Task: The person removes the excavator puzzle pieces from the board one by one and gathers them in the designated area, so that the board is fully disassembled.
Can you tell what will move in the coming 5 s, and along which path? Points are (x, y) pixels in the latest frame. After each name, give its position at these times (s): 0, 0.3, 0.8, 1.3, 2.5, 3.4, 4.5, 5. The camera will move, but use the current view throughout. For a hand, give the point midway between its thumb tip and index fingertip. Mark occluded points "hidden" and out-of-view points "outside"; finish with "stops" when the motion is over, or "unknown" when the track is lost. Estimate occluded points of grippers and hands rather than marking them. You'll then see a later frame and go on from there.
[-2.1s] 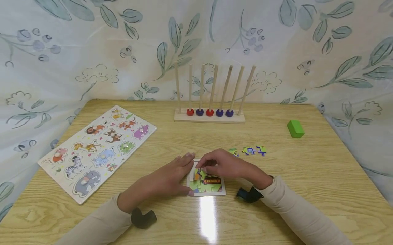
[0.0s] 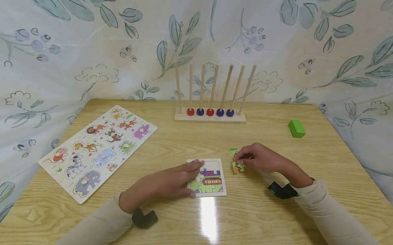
right hand: (239, 163) (240, 164) (241, 163) (235, 161) (211, 170) (209, 170) (209, 169) (205, 170)

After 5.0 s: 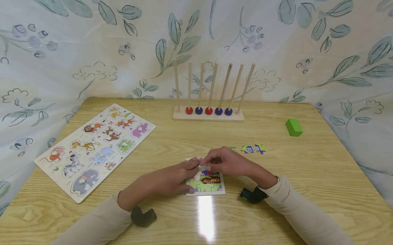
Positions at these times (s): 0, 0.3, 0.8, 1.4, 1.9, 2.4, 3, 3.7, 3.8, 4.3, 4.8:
blue and red puzzle piece: (206, 174) (207, 174) (210, 172) (230, 169) (239, 165) (241, 164) (248, 164) (252, 165) stops
right hand: (205, 168) (206, 172) (209, 169) (230, 164) (240, 160) (242, 160) (249, 160) (253, 160) (253, 160) (253, 159) (241, 160)

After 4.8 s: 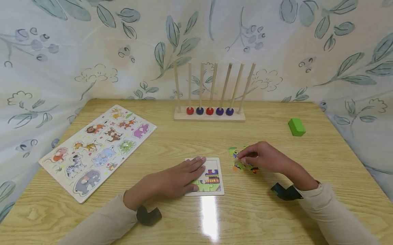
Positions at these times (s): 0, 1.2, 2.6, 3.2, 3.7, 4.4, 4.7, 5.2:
purple striped puzzle piece: (212, 173) (212, 173) (213, 173) (213, 173) (218, 171) (234, 166) (243, 164) (254, 160)
right hand: (242, 161) (216, 168) (210, 171) (213, 172) (219, 169) (235, 163) (243, 162) (254, 159)

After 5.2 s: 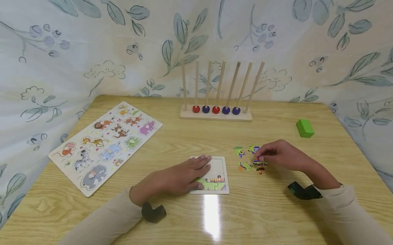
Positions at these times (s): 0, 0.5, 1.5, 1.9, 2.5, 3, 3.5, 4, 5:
purple striped puzzle piece: (260, 161) (268, 162) (272, 163) stops
right hand: (260, 160) (271, 161) (272, 158) (274, 157) (258, 157) (245, 160) (230, 167) (217, 173) (206, 176)

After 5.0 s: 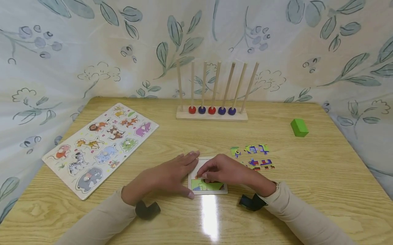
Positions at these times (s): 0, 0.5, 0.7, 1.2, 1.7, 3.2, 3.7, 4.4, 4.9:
green puzzle piece with blue corner: (196, 184) (197, 184) (196, 185) (196, 184) (197, 183) (230, 172) (238, 180) (244, 182) (244, 185)
right hand: (201, 177) (201, 179) (201, 178) (199, 178) (199, 177) (232, 166) (240, 174) (245, 175) (243, 172)

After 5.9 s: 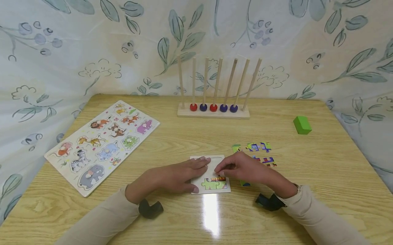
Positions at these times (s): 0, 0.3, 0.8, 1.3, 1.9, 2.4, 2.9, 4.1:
light green puzzle piece: (210, 184) (210, 184) (210, 184) (210, 184) (211, 184) (212, 184) (215, 181) (239, 177)
right hand: (220, 174) (216, 176) (215, 177) (215, 178) (212, 180) (211, 181) (214, 176) (240, 174)

